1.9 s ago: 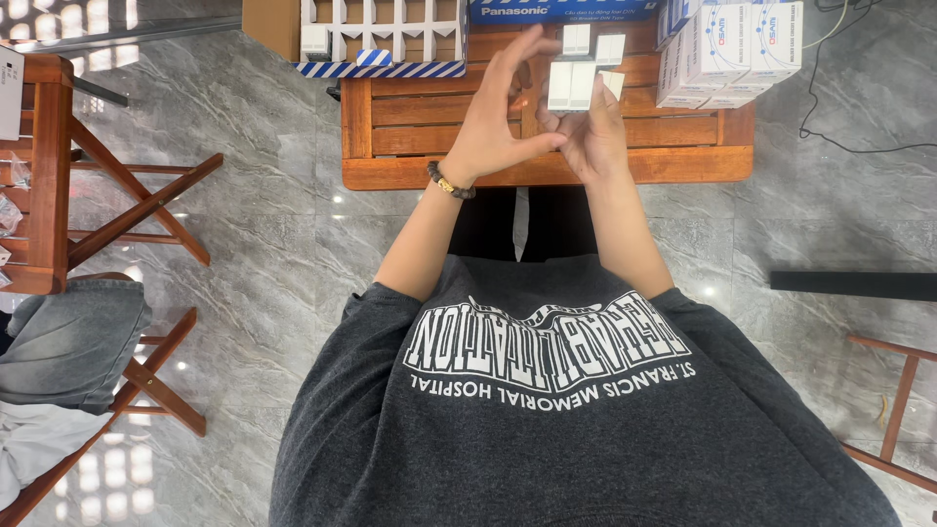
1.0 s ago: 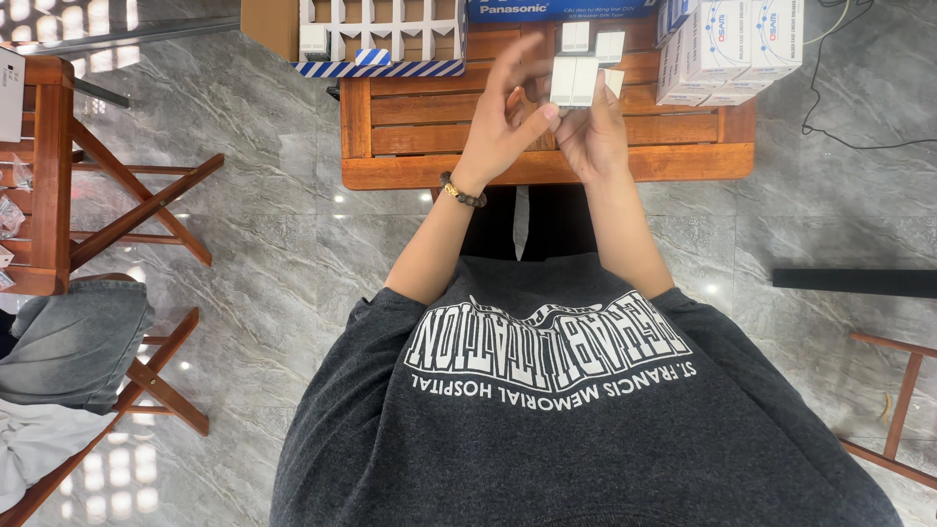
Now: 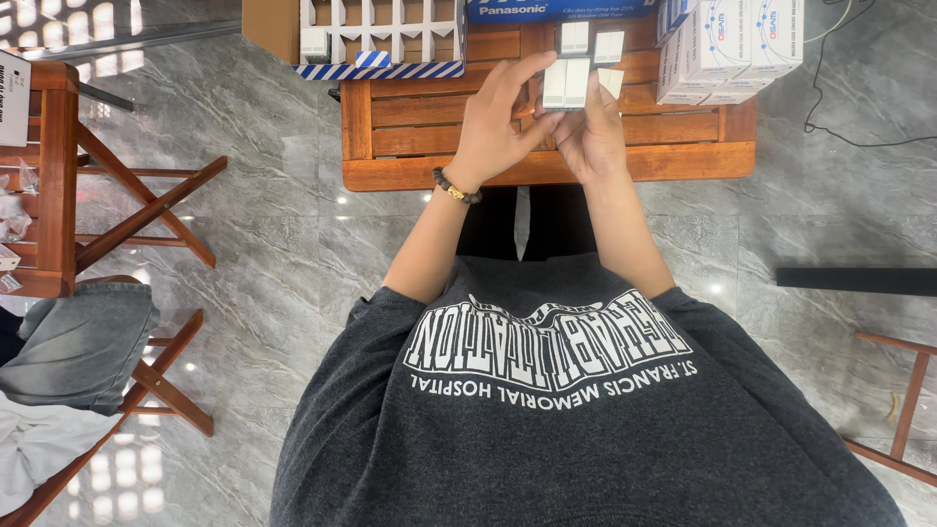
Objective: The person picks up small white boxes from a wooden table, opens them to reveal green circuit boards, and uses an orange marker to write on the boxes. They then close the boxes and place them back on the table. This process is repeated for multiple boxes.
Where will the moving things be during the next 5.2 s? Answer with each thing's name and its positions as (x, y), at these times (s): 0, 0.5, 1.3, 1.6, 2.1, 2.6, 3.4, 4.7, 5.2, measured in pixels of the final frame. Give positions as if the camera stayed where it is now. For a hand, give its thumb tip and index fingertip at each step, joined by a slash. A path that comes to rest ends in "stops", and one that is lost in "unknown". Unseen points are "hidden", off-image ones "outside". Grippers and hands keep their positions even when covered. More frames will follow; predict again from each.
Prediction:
white switch module: (565, 85) (562, 84) (566, 85) (564, 86) (557, 80) (563, 79) (563, 84) (449, 66) hidden
orange-handled paintbrush: (515, 101) (511, 100) (459, 100) (462, 105) hidden hidden (463, 114) (342, 83) hidden
left hand: (561, 113)/(552, 60) (544, 104)/(506, 27) (573, 106)/(570, 64) (573, 108)/(568, 62) (567, 104)/(506, 10) (570, 105)/(532, 24) (574, 105)/(567, 60) (453, 88)/(437, 47) unknown
right hand: (594, 74)/(556, 66) (592, 73)/(561, 66) (592, 74)/(554, 71) (589, 75)/(556, 74) (588, 73)/(555, 76) (590, 70)/(555, 71) (586, 70)/(551, 68) (526, 104)/(507, 86) (547, 128)/(535, 115)

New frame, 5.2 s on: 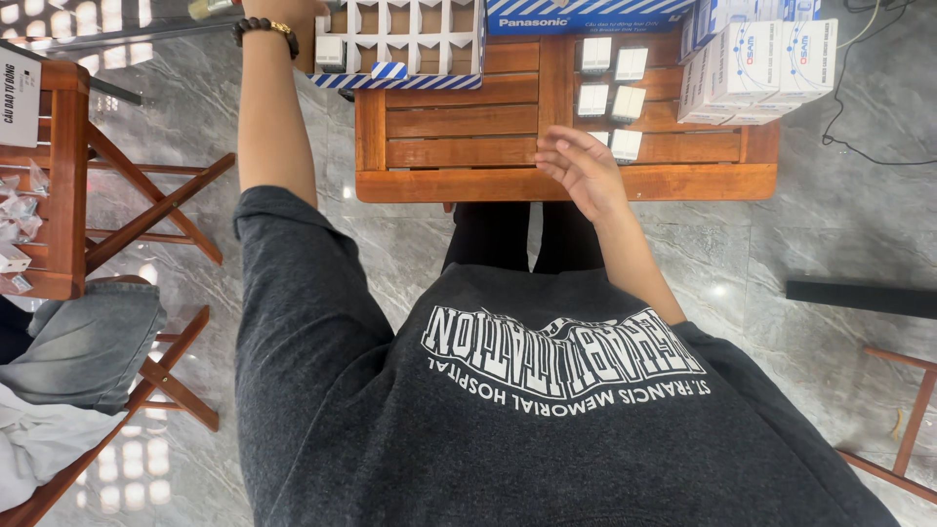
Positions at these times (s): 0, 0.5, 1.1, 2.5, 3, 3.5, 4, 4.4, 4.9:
white switch module: hidden hidden (339, 15) (324, 31) stops
orange-handled paintbrush: hidden hidden (255, 19) (485, 144) (533, 111) (555, 112) (539, 112) (539, 144) (535, 144)
white switch module with green back: (625, 145) (625, 145) (625, 145) (645, 85) (581, 55) stops
right hand: (561, 143)/(550, 129) (571, 147)/(562, 135) (570, 151)/(562, 137) (620, 109)/(658, 56) (563, 77)/(592, 23) (574, 82)/(589, 27) (559, 87)/(588, 32) (571, 88)/(597, 32) (580, 93)/(604, 31)

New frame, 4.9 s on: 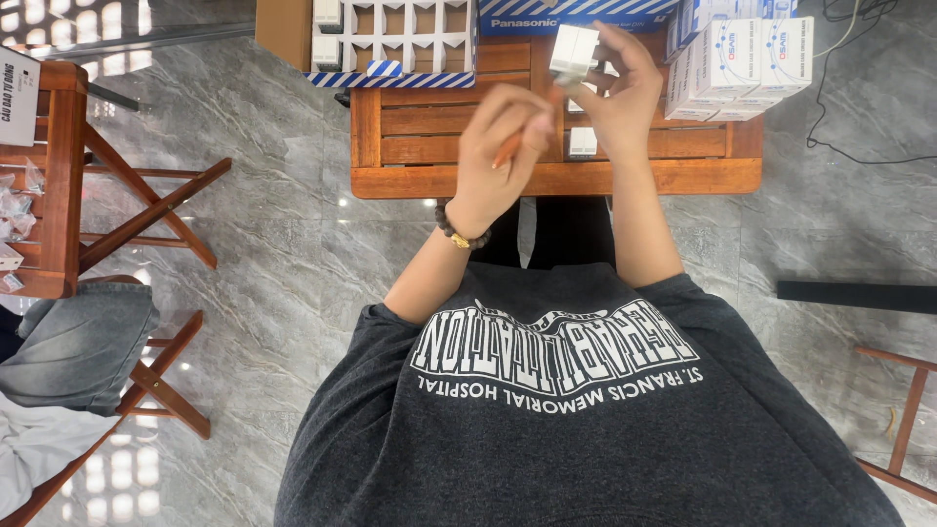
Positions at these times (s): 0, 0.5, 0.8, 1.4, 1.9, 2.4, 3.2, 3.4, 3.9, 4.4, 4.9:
orange-handled paintbrush: (530, 123) (477, 114) (519, 107) (539, 115) (507, 110) (462, 78) (546, 119) (553, 105) (555, 112) (519, 99) (541, 125)
white switch module with green back: (574, 51) (581, 49) (583, 47) (582, 49) (578, 48) (581, 51) (580, 43) (584, 41) (587, 38) stops
left hand: (545, 121)/(547, 131) (482, 102)/(498, 110) (516, 120)/(530, 120) (541, 127)/(546, 127) (508, 109)/(522, 113) (471, 84)/(483, 72) (555, 126)/(561, 132) (562, 131)/(580, 114) (560, 137)/(576, 131) (542, 109)/(542, 104) (553, 121)/(550, 131)
right hand: (573, 84)/(595, 23) (557, 77)/(602, 14) (581, 65)/(585, 21) (603, 46)/(590, 20) (601, 44)/(589, 18) (602, 46)/(583, 35) (604, 45)/(566, 44) (606, 44)/(570, 43) stops

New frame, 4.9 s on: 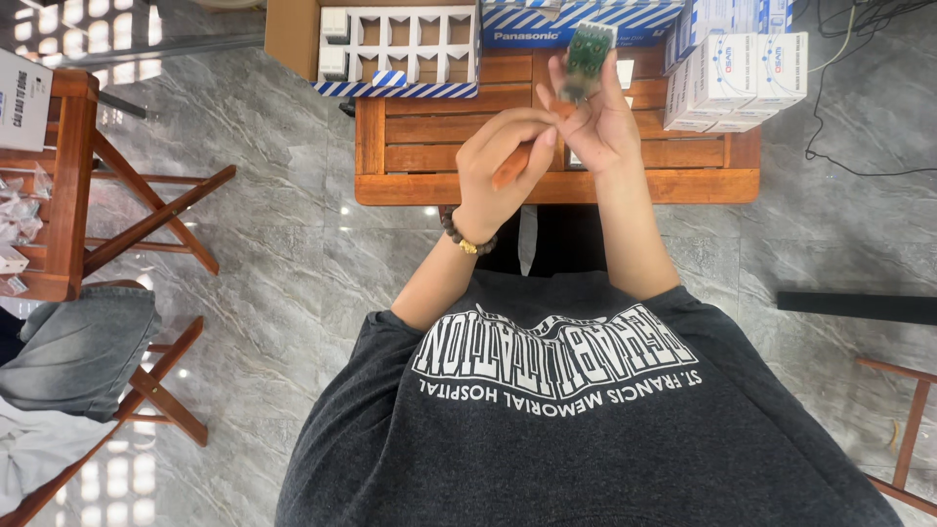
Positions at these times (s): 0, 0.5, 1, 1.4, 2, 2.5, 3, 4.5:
orange-handled paintbrush: (542, 132) (536, 148) (561, 144) (560, 137) (529, 109) (531, 107) (542, 116) (530, 133)
left hand: (553, 128)/(550, 138) (545, 131)/(549, 150) (563, 153)/(570, 134) (557, 144)/(566, 130) (527, 131)/(536, 114) (532, 128)/(546, 120) (532, 141)/(545, 130) (527, 132)/(542, 127)
right hand: (611, 55)/(571, 55) (610, 57)/(570, 57) (616, 56)/(570, 59) (614, 57)/(566, 61) (617, 59)/(570, 62) (617, 65)/(567, 71) (611, 69)/(583, 60) (591, 90)/(605, 62)

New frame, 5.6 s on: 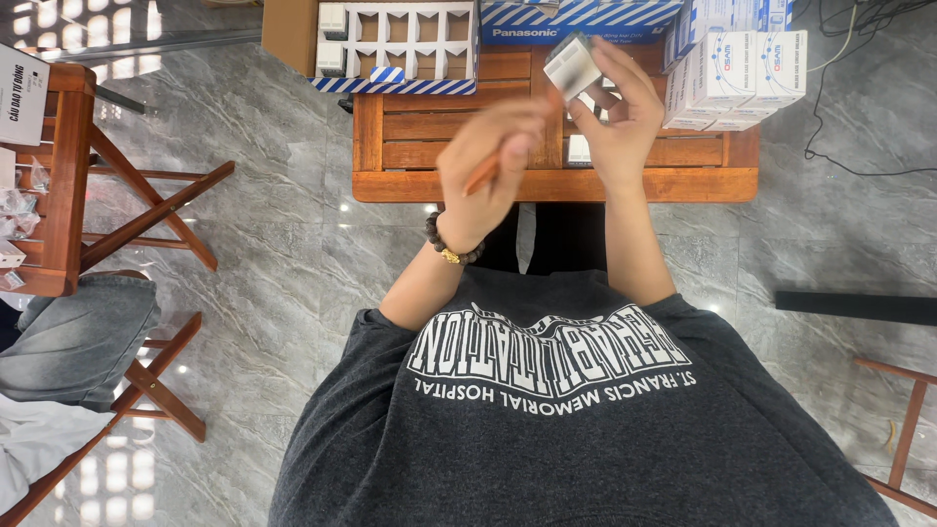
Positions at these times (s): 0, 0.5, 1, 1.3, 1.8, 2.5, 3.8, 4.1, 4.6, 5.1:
orange-handled paintbrush: (524, 129) (525, 148) (523, 161) (498, 115) (510, 107) (495, 119) (483, 113) (484, 113) (491, 120) (480, 118)
white switch module with green back: (572, 66) (571, 69) (583, 67) (593, 76) (585, 79) (588, 69) (579, 69) (583, 71) (582, 76) (575, 87)
left hand: (525, 139)/(545, 130) (518, 133)/(540, 140) (500, 132)/(533, 146) (479, 121)/(501, 110) (502, 120)/(518, 109) (504, 115)/(496, 138) (495, 107)/(492, 132) (495, 107)/(494, 131) (489, 110)/(488, 138) (482, 100)/(479, 131)
right hand: (567, 99)/(593, 53) (563, 98)/(598, 47) (562, 97)/(613, 39) (565, 101)/(593, 41) (565, 107)/(591, 46) (569, 99)/(609, 78) (553, 99)/(595, 51) (557, 100)/(598, 54) (556, 103)/(600, 71) (545, 109)/(599, 82)

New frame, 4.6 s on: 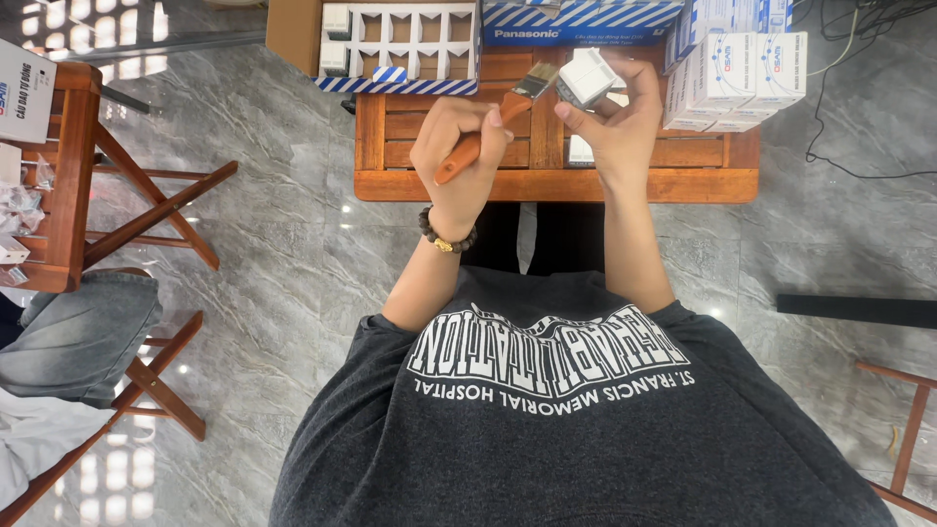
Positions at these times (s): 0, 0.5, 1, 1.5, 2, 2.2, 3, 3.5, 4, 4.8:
orange-handled paintbrush: (495, 120) (484, 118) (500, 119) (532, 126) (533, 141) (544, 147) (547, 145) (549, 149) (539, 127) (503, 159)
white switch module with green back: (586, 78) (579, 89) (584, 75) (585, 71) (591, 68) (591, 66) (596, 64) (594, 72) (604, 67) (599, 75)
left hand: (493, 110)/(491, 138) (486, 100)/(482, 131) (492, 116)/(492, 109) (527, 149)/(540, 131) (533, 152)/(529, 146) (549, 149)/(546, 148) (555, 144)/(549, 150) (560, 148)/(559, 168) (551, 139)/(547, 148) (532, 128)/(508, 152)
right hand: (559, 104)/(604, 73) (548, 111)/(602, 84) (590, 90)/(578, 62) (605, 81)/(581, 70) (611, 76)/(583, 66) (609, 73)/(572, 67) (613, 71)/(574, 69) (605, 77)/(594, 82) (631, 69)/(577, 76) (613, 93)/(576, 57)

